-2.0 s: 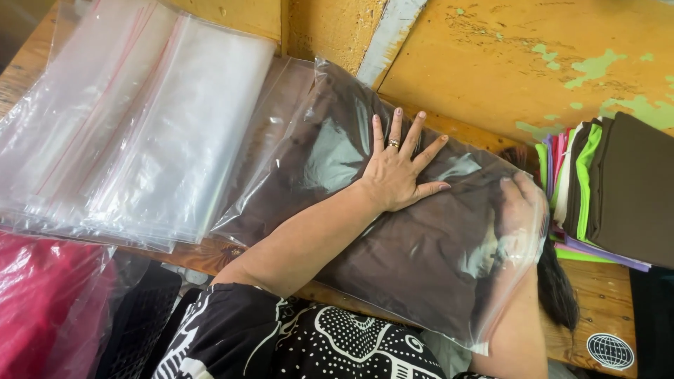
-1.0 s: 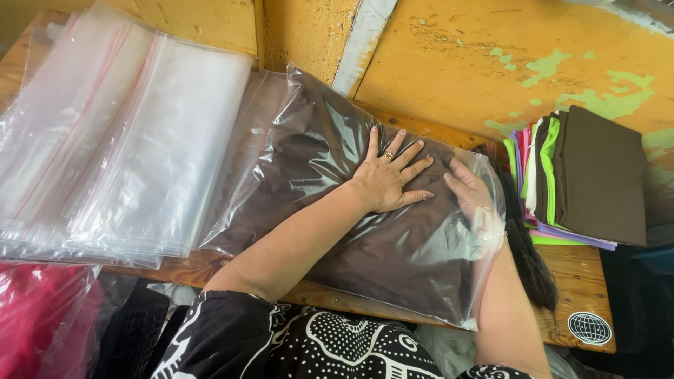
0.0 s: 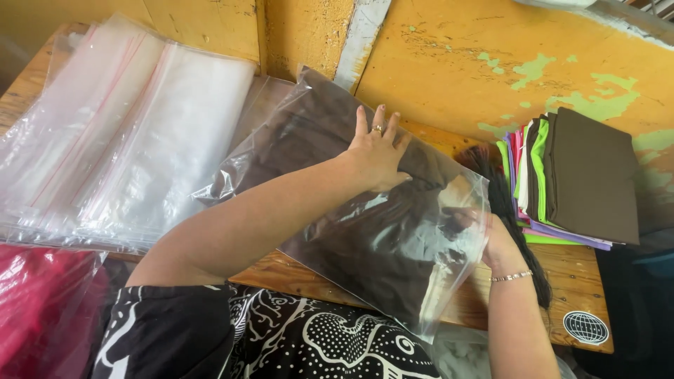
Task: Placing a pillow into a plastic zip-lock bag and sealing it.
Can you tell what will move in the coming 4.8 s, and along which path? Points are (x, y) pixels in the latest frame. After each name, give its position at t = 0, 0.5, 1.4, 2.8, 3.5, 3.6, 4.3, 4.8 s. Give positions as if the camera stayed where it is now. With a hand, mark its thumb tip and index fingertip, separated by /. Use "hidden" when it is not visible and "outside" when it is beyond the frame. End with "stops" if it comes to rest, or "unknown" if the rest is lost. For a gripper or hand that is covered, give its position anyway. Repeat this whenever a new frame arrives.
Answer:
brown pillow: (339, 198) (344, 200) (352, 195) (354, 194) stops
clear plastic zip-lock bag: (353, 202) (360, 203) (364, 196) stops
left hand: (408, 177)/(407, 136) (391, 161)/(376, 119) (414, 161)/(410, 127) (408, 147)/(410, 131) (411, 156)/(412, 132) stops
right hand: (449, 219)/(445, 212) (457, 248)/(453, 245) (383, 223)/(416, 194) (374, 196)/(401, 168) (373, 197)/(403, 170) (373, 194)/(402, 168) (373, 192)/(402, 166) (382, 192)/(405, 169)

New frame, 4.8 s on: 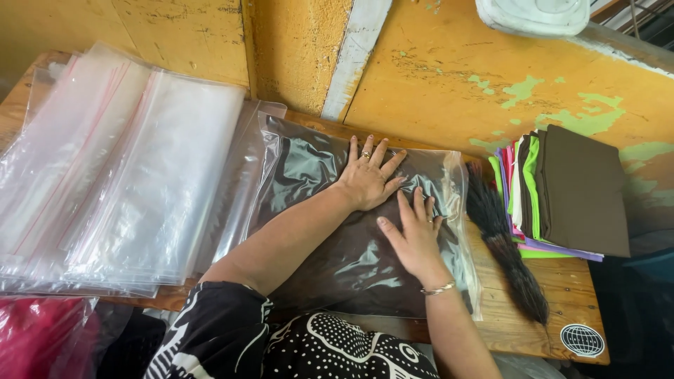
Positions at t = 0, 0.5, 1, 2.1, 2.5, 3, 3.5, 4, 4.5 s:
brown pillow: (353, 221) (357, 228) (353, 225) (359, 233) (362, 234) (359, 231) (374, 236) (365, 234) (367, 233)
clear plastic zip-lock bag: (364, 222) (365, 228) (360, 226) (366, 234) (368, 235) (366, 232) (382, 237) (376, 235) (383, 236)
left hand: (405, 181)/(405, 153) (408, 188)/(409, 158) (413, 192)/(411, 153) (402, 173)/(395, 150) (367, 179)/(355, 140) stops
right hand: (377, 219)/(399, 194) (457, 179)/(465, 182) (435, 163)/(427, 164) (454, 197)/(453, 203) (443, 195)/(445, 194) (453, 194)/(445, 197) (492, 182)/(468, 186) (463, 230)/(459, 222) (482, 302)/(476, 291)

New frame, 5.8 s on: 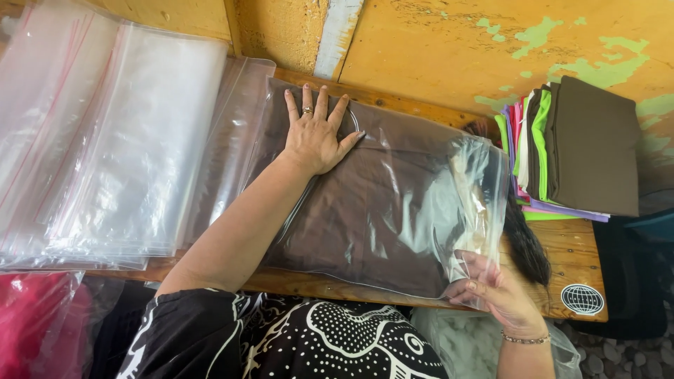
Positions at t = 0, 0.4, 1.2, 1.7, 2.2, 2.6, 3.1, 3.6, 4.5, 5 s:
left hand: (363, 132)/(345, 95) (363, 132)/(346, 96) (362, 131)/(346, 95) (348, 100)/(325, 72) (393, 200)/(376, 139) (353, 217)/(326, 163) (348, 207)/(324, 161) (447, 208)/(445, 151) (455, 227)/(465, 185) (452, 236)/(462, 189)
right hand: (469, 285)/(456, 254) (449, 278)/(448, 277) (449, 268)/(436, 259) (469, 269)/(462, 258) (475, 267)/(469, 250) (479, 260)/(472, 250) (472, 259)/(465, 254) (469, 261)/(466, 253) (469, 273)/(458, 261) (490, 259)/(479, 247)

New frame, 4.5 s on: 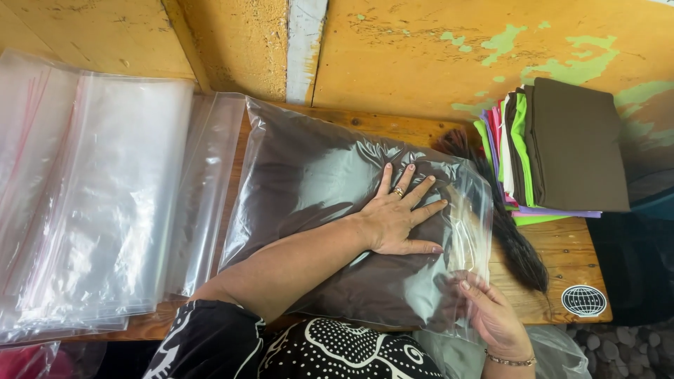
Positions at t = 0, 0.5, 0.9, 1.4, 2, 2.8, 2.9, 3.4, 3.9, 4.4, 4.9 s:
right hand: (464, 286)/(452, 275) (483, 271)/(471, 259) (490, 223)/(444, 228) (489, 281)/(463, 264) (441, 301)/(444, 294) (483, 303)/(488, 300) (479, 304)/(487, 300) (447, 309)/(456, 316) (459, 301)/(456, 303) (434, 310)/(441, 307) (440, 314)/(437, 301)

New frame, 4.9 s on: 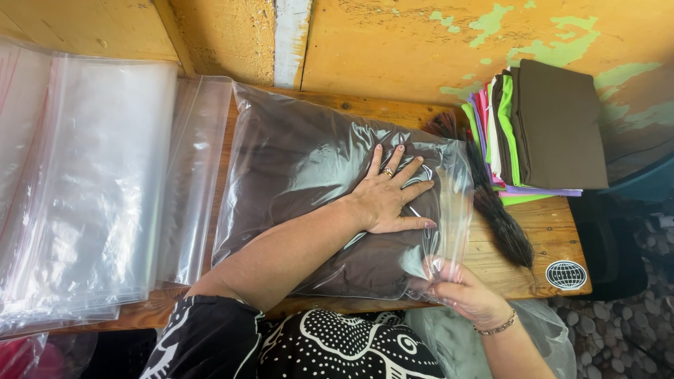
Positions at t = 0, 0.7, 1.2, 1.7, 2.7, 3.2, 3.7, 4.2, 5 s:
brown pillow: (331, 198) (330, 199) (332, 200) (334, 202) (332, 201) (332, 200) (333, 204) (313, 216) (312, 213)
clear plastic zip-lock bag: (348, 200) (348, 201) (350, 202) (351, 203) (350, 203) (348, 203) (348, 205) (329, 216) (328, 212)
left hand: (434, 225)/(434, 183) (432, 232)/(433, 183) (430, 233)/(433, 183) (431, 236)/(434, 185) (431, 235)/(436, 184) (417, 184)/(428, 163) (346, 133)/(322, 98) (303, 152)/(289, 112) (400, 180)/(401, 142)
right hand: (431, 291)/(429, 278) (434, 295)/(424, 270) (487, 223)/(465, 215) (482, 145)/(440, 148) (463, 226)/(485, 187) (380, 231)/(412, 196) (380, 229)/(412, 191) (366, 234)/(393, 190) (379, 236)/(403, 193)

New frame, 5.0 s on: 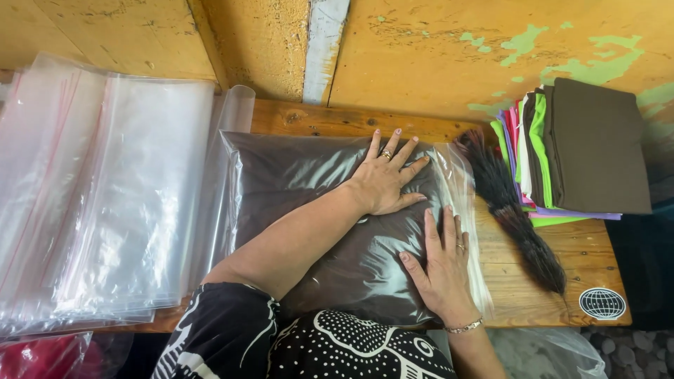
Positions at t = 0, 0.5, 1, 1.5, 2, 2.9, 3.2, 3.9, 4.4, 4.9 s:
left hand: (426, 197)/(428, 159) (428, 197)/(429, 159) (431, 213)/(430, 159) (429, 222)/(430, 168) (430, 221)/(431, 166) (428, 162)/(437, 130) (453, 161)/(436, 158) (451, 147)/(436, 147) (456, 134)/(444, 144) (455, 140)/(456, 134)
right hand: (403, 253)/(429, 210) (372, 292)/(399, 238) (371, 295)/(399, 242) (373, 304)/(399, 248) (480, 222)/(489, 198) (381, 212)/(418, 184) (381, 214)/(419, 185) (385, 217)/(422, 186) (447, 207)/(469, 177) (471, 134)/(468, 136)

